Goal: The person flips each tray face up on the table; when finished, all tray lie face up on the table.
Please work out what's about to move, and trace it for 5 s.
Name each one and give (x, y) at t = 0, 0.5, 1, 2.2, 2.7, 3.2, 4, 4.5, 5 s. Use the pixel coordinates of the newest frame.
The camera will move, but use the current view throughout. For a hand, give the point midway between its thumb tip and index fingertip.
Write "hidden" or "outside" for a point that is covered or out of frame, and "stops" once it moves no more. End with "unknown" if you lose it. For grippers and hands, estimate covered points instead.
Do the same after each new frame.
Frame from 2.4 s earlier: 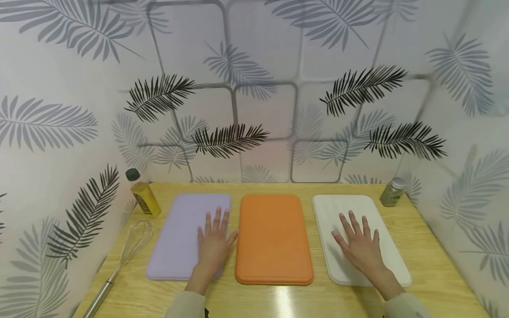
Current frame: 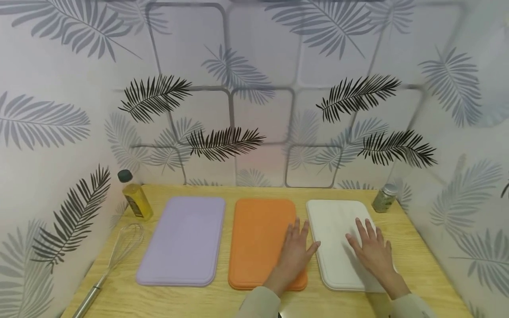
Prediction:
white tray: (353, 243) (353, 243) (353, 243) (353, 243) (353, 243) (352, 243) (353, 241) (355, 235) (354, 231)
left hand: (310, 225) (324, 235) (331, 249) (331, 264) (331, 264) (330, 264) (330, 263) (329, 261) (330, 258)
right hand: (346, 222) (347, 224) (349, 225) (350, 230) (354, 231) (361, 228) (374, 229) (374, 221) (372, 213)

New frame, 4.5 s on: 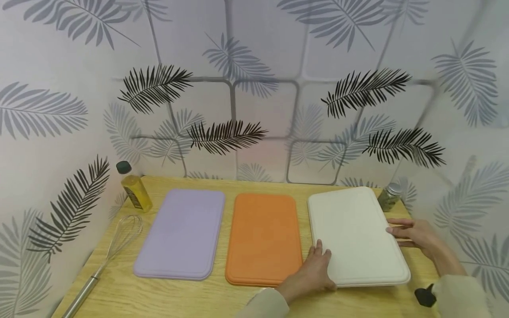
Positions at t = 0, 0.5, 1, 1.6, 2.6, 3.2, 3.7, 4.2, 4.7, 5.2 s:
white tray: (356, 235) (355, 231) (356, 228) (354, 223) (348, 217) (339, 212) (336, 212) (333, 213) (331, 214) (330, 223)
left hand: (329, 260) (330, 257) (332, 258) (338, 256) (344, 248) (342, 235) (343, 226) (341, 223) (336, 224) (325, 229)
right hand: (376, 221) (374, 213) (372, 205) (367, 198) (350, 188) (336, 186) (331, 188) (326, 189) (323, 191) (334, 201)

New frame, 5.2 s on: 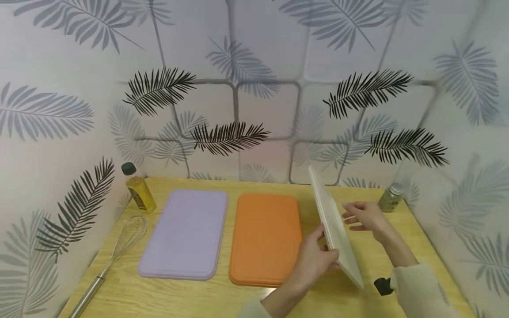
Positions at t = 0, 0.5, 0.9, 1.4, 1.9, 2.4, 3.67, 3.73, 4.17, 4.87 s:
white tray: (333, 223) (334, 228) (334, 229) (336, 233) (341, 230) (349, 232) (354, 239) stops
left hand: (328, 229) (320, 231) (316, 229) (315, 234) (309, 238) (310, 244) unknown
right hand: (337, 201) (350, 226) (347, 232) (352, 236) (362, 231) (374, 227) (378, 232) stops

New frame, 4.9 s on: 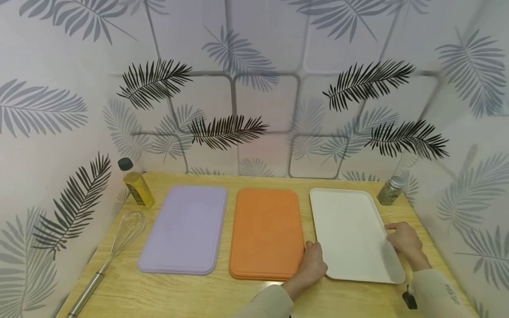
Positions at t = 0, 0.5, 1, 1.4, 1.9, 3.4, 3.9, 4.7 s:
left hand: (317, 252) (302, 232) (259, 217) (249, 221) (250, 224) (251, 225) (251, 224) (253, 235)
right hand: (380, 225) (374, 218) (350, 212) (321, 209) (299, 213) (296, 216) (298, 213) (298, 210)

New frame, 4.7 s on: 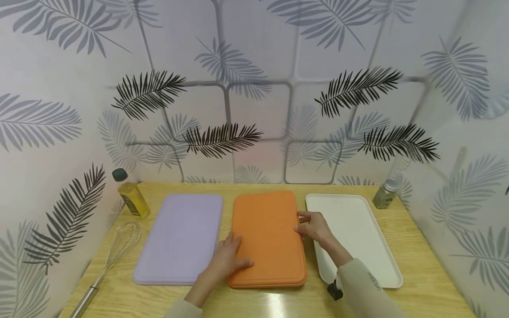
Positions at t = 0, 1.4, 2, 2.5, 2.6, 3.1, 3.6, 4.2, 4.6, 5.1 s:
orange tray: (268, 238) (269, 235) (272, 232) (273, 228) (273, 227) (274, 225) (273, 221) (271, 217) (269, 218) (265, 223)
left hand: (249, 242) (252, 263) (255, 263) (260, 262) (261, 261) (268, 257) (270, 249) (273, 239) (274, 239) (267, 239)
right hand: (294, 215) (295, 208) (292, 200) (292, 193) (291, 192) (286, 187) (279, 183) (272, 182) (269, 182) (277, 197)

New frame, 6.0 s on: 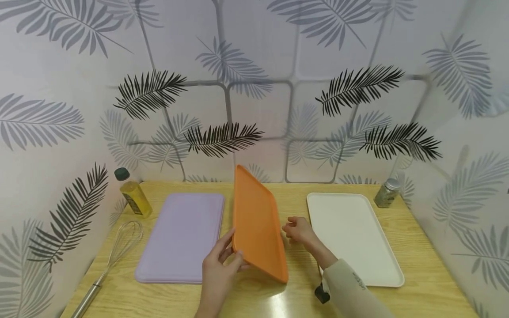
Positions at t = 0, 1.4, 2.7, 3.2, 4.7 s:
orange tray: (258, 223) (263, 230) (269, 234) stops
left hand: (242, 234) (230, 231) (235, 245) (234, 245) (175, 227)
right hand: (285, 218) (294, 223) (300, 221) (301, 223) (258, 214)

